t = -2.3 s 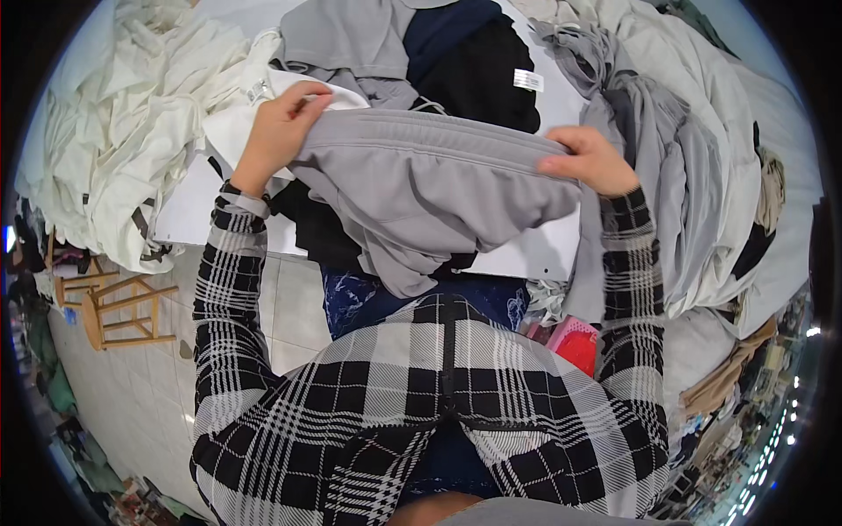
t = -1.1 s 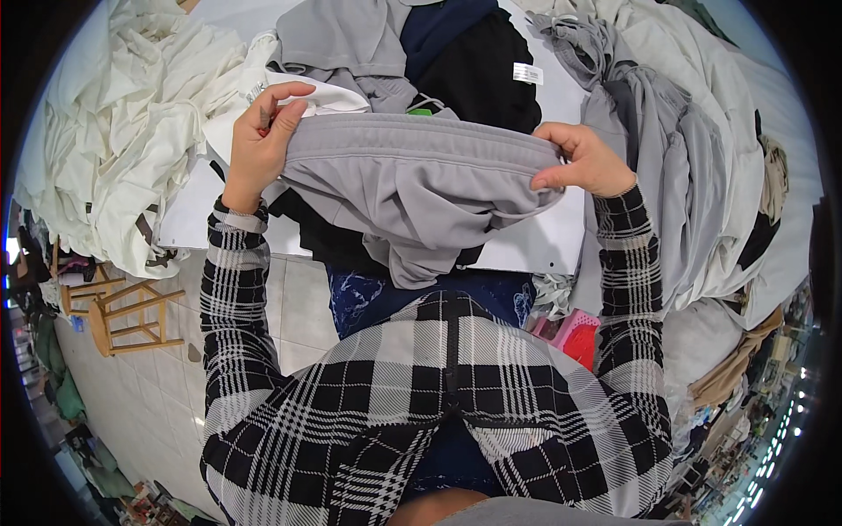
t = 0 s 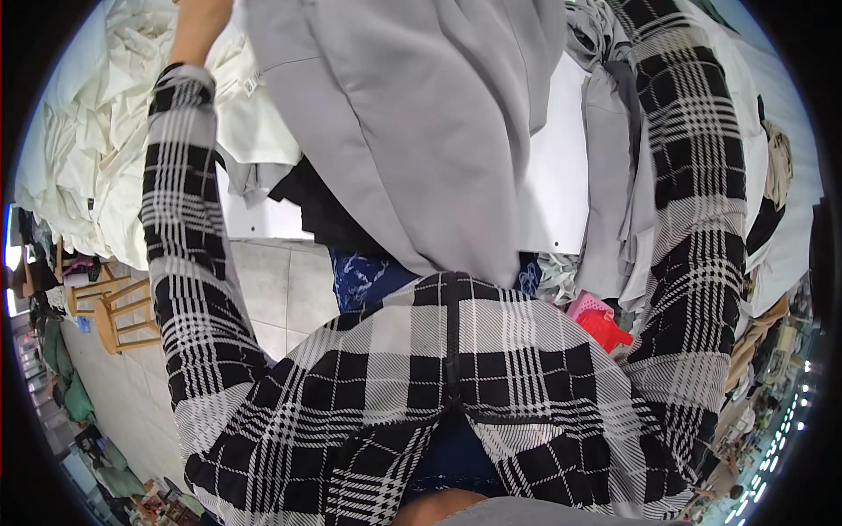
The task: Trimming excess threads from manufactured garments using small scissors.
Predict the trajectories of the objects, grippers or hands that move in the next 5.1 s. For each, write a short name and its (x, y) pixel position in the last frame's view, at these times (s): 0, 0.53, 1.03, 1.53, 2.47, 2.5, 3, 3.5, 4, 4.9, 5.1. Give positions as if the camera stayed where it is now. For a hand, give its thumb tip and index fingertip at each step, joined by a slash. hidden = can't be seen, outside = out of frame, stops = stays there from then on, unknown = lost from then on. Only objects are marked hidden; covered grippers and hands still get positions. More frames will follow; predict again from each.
light gray shorts: (421, 105) (401, 154) (388, 142) (391, 147) (350, 154) (351, 148) (359, 140) (603, 138) (626, 151) (644, 127) (648, 120)
small red thread scissors: hidden (366, 283) (314, 171) (343, 155) (271, 195) (272, 195) (269, 194) (268, 194) hidden hidden (264, 208)
left hand: outside (382, 284)/(380, 265) (326, 162)/(322, 156) (362, 147)/(339, 132) (275, 202)/(267, 197) (276, 199)/(267, 194) (275, 194)/(266, 190) (273, 195)/(265, 192) (277, 201)/(271, 194) (267, 203)/(261, 199) (270, 204)/(262, 198)
right hand: outside (465, 280)/(463, 257) (459, 147)/(451, 152) (462, 152)/(452, 155) (385, 29)/(371, 4) (384, 29)/(368, 0) outside outside (719, 41)/(732, 42) (570, 50)/(574, 4) (437, 84)/(413, 30)

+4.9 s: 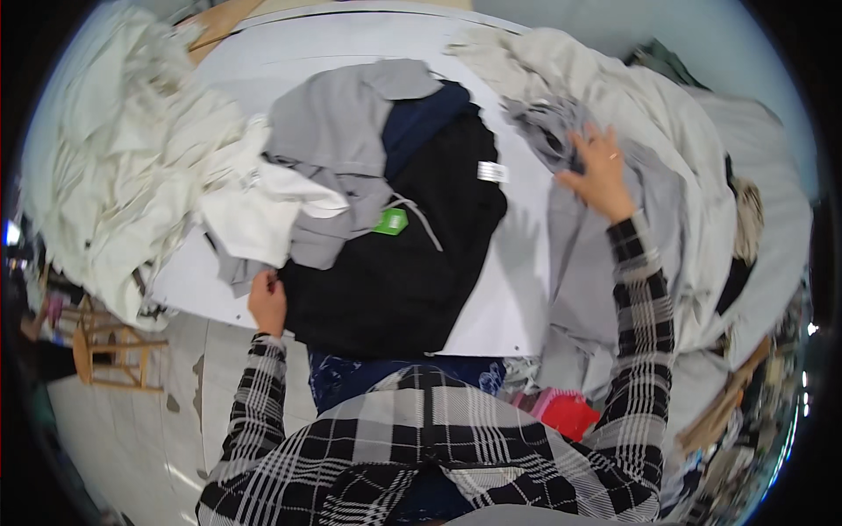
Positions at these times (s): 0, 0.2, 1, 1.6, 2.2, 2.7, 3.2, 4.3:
light gray shorts: (618, 250) (602, 266) stops
white drawstring shorts: (257, 208) (257, 208) (256, 203) (360, 215) (382, 238) (381, 248) (413, 270) (406, 266)
small red thread scissors: hidden (273, 285) (277, 284) (245, 297) (343, 161) hidden hidden (417, 231)
left hand: (276, 281)/(271, 275) (279, 282)/(272, 275) (279, 277)/(276, 276) (246, 281)/(247, 276) (349, 160)/(351, 147) (336, 155)/(334, 156) (330, 167)/(320, 170) (421, 237)/(421, 226)
right hand: (562, 178)/(572, 133) (444, 210)/(431, 159) (309, 167)/(314, 160) (503, 235)/(499, 233) (455, 180)/(449, 151) (453, 241)/(451, 229) (524, 211)/(530, 228) (475, 226)/(482, 201)

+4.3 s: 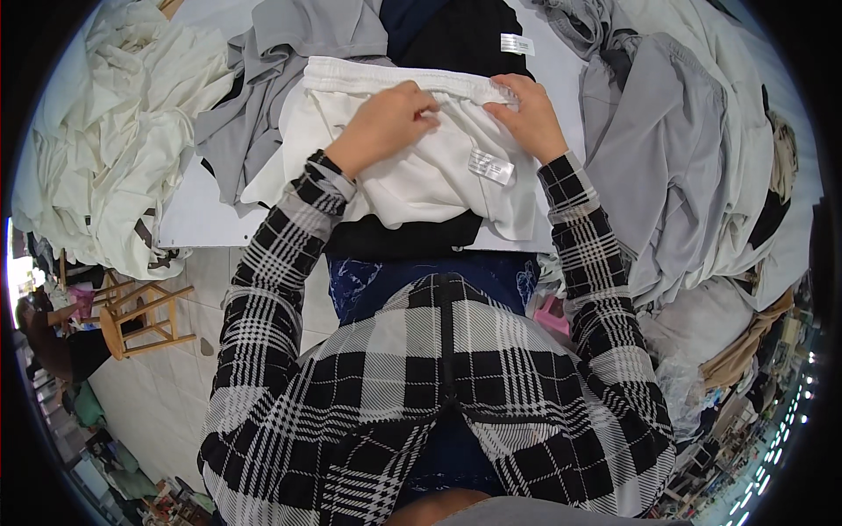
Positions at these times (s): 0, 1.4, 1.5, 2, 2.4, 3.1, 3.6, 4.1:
white drawstring shorts: (414, 151) (409, 166) (407, 162) (399, 162) (385, 163) (416, 200) (412, 197) (412, 194)
small red thread scissors: (424, 113) hidden hidden hidden hidden (228, 146) (249, 132) (259, 129)
left hand: (429, 119)/(428, 108) (376, 121)/(376, 113) (356, 143)/(359, 137) (328, 182)/(330, 172) (309, 188)/(311, 181) (257, 129)/(265, 128) (271, 122)/(274, 127) (281, 121)/(283, 126)
right hand: (490, 106)/(497, 80) (502, 130)/(508, 118) (511, 145)/(519, 142) (521, 165)/(530, 175) (492, 185)/(502, 186) (579, 124)/(558, 157) (522, 151)/(518, 165) (522, 146)/(516, 159)

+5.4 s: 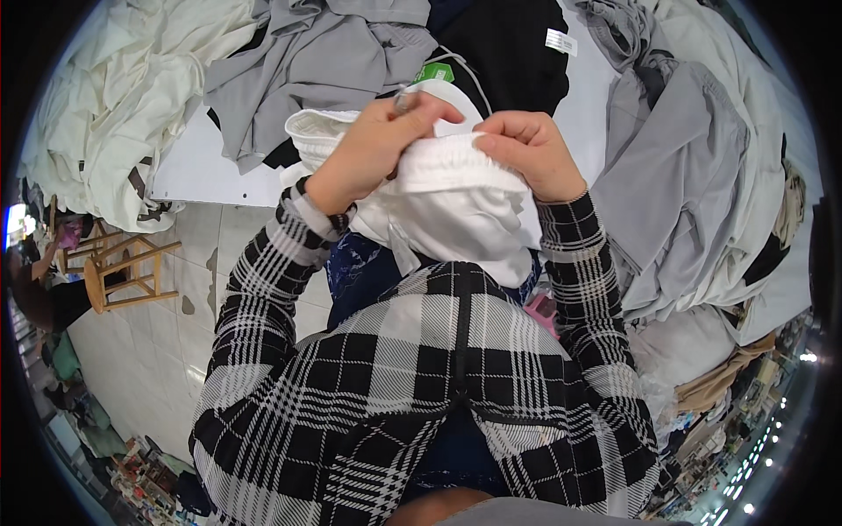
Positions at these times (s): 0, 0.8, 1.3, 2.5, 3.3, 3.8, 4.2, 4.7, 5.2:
white drawstring shorts: (441, 197) (415, 173) (421, 175) (432, 185) (441, 183) (432, 176) (432, 175) (443, 182) (437, 184)
small red thread scissors: (405, 103) (287, 101) (277, 97) (383, 115) (425, 144) (385, 118) (387, 124) (445, 133) (431, 148)
left hand: (435, 106)/(453, 121) (323, 90)/(330, 93) (314, 88)/(318, 90) (402, 118)/(399, 109) (433, 150)/(437, 135) (405, 128)/(409, 129) (404, 133)/(408, 132) (469, 152)/(480, 128) (471, 164)/(471, 151)
right hand: (477, 149)/(467, 149) (516, 195)/(505, 167) (521, 204)/(509, 173) (506, 141)/(491, 153) (526, 133)/(500, 138) (498, 164)/(502, 124) (501, 161)/(499, 133) (490, 162)/(496, 126) (483, 165)/(486, 139)

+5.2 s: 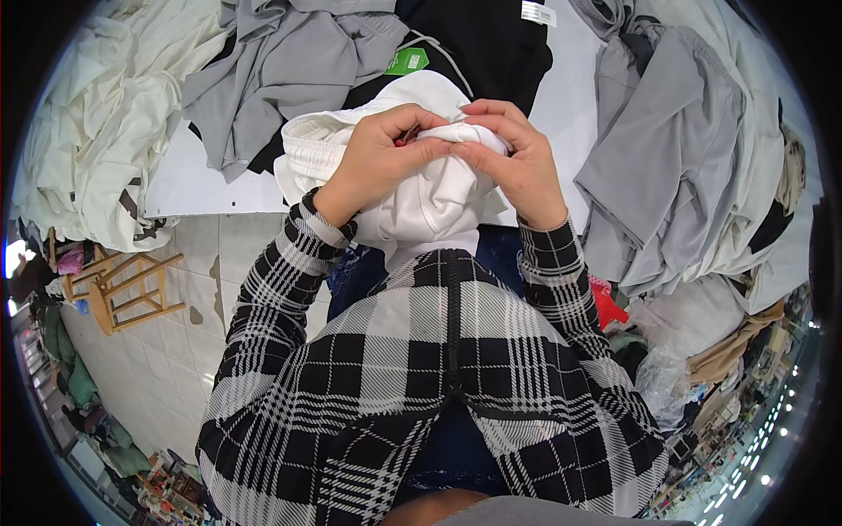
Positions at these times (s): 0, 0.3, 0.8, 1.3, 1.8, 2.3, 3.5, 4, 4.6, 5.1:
white drawstring shorts: (414, 174) (415, 174) (414, 184) (410, 176) (410, 178) (409, 171) (422, 157) (429, 166) (432, 167) (402, 176)
small red thread scissors: (405, 137) (409, 135) (442, 129) (420, 94) (423, 131) (378, 116) (291, 114) (290, 124) (336, 126) (303, 128)
left hand: (448, 149)/(448, 136) (450, 145)/(451, 125) (454, 130)/(448, 120) (452, 112)/(446, 113) (436, 149)/(434, 115) (429, 124)/(429, 86) (320, 100)/(312, 86) (318, 118)/(313, 107) (379, 115)/(375, 82) (363, 143)/(361, 120)
right hand: (460, 149)/(462, 121) (462, 145)/(464, 125) (465, 146)/(463, 134) (464, 142)/(465, 131) (465, 136)/(465, 127) (469, 140)/(463, 127) (558, 85)/(543, 101) (604, 106)/(561, 129) (553, 100)/(516, 127) (470, 186)/(473, 161)

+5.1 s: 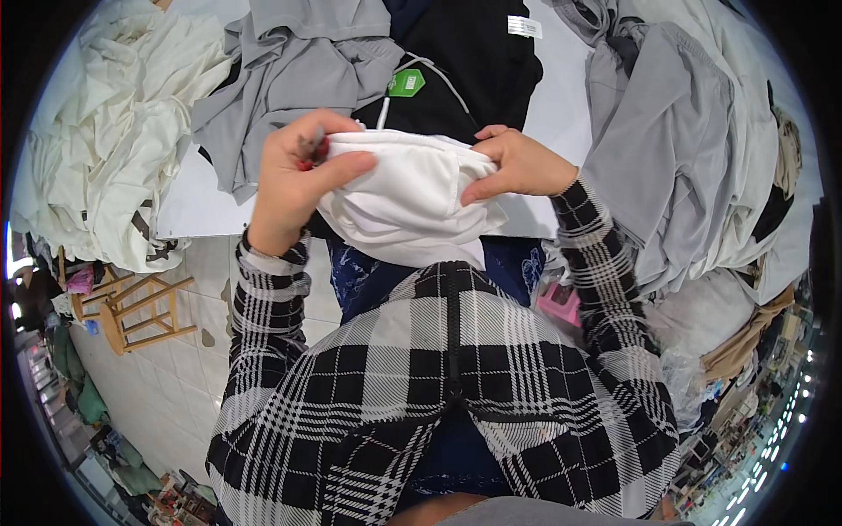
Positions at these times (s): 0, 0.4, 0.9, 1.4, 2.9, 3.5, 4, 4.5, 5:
white drawstring shorts: (405, 191) (412, 175) (362, 180) (438, 148) (431, 162) (432, 161) (414, 150) (407, 155) (401, 154)
small red thread scissors: (312, 149) (273, 149) (31, 197) (230, 102) (363, 165) (332, 153) (467, 160) (443, 170) (430, 161)
left hand: (368, 160)/(364, 140) (322, 143)/(309, 128) (80, 118)/(80, 107) (262, 85)/(255, 80) (393, 184)/(385, 162) (362, 165)/(356, 152) (500, 184)/(499, 139) (477, 187)/(476, 161) (473, 183)/(470, 152)
right hand: (470, 197)/(472, 173) (509, 146)/(513, 135) (581, 246)/(568, 206) (585, 142)/(571, 124) (566, 150)/(539, 137) (571, 157)/(554, 138) (535, 162)/(514, 144) (492, 195)/(500, 151) (476, 190)/(484, 140)

